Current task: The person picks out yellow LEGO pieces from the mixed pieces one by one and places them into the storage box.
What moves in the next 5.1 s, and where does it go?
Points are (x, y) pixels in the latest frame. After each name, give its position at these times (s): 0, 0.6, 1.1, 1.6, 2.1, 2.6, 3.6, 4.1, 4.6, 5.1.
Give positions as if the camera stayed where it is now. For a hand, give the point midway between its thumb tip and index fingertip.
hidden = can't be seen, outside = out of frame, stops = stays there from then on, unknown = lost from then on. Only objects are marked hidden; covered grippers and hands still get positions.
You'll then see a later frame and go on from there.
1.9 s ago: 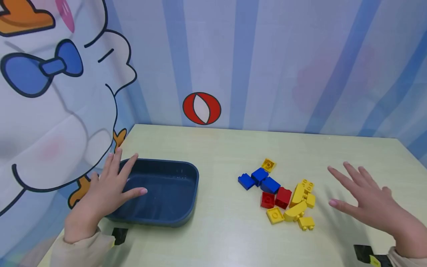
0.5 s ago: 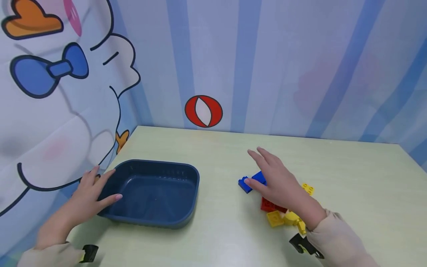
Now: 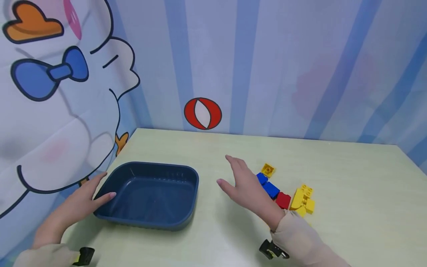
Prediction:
dark blue storage box: (149, 195) (149, 195) (150, 194) (151, 194) (159, 196) (170, 198) (202, 205) (213, 206) (221, 207) (225, 209)
left hand: (119, 179) (116, 178) (117, 180) (117, 182) (127, 184) (136, 186) (163, 190) (172, 193) (179, 194) (184, 186)
right hand: (221, 165) (200, 175) (192, 181) (194, 183) (200, 184) (211, 188) (242, 195) (253, 197) (261, 196) (265, 196)

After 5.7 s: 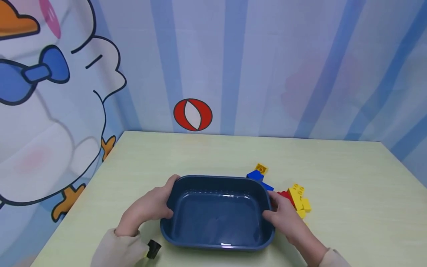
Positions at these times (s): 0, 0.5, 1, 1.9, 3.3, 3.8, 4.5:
right hand: (258, 196) (258, 197) (257, 197) (258, 186) (262, 160) (259, 164) (256, 167)

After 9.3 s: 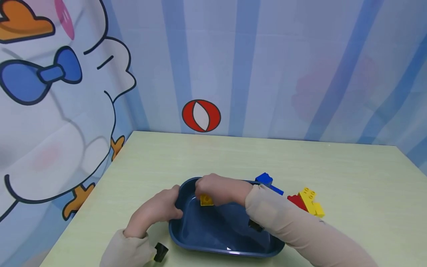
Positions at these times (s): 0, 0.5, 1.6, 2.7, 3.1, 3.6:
right hand: (205, 198) (201, 199) (199, 199) (210, 193) (220, 180) unknown

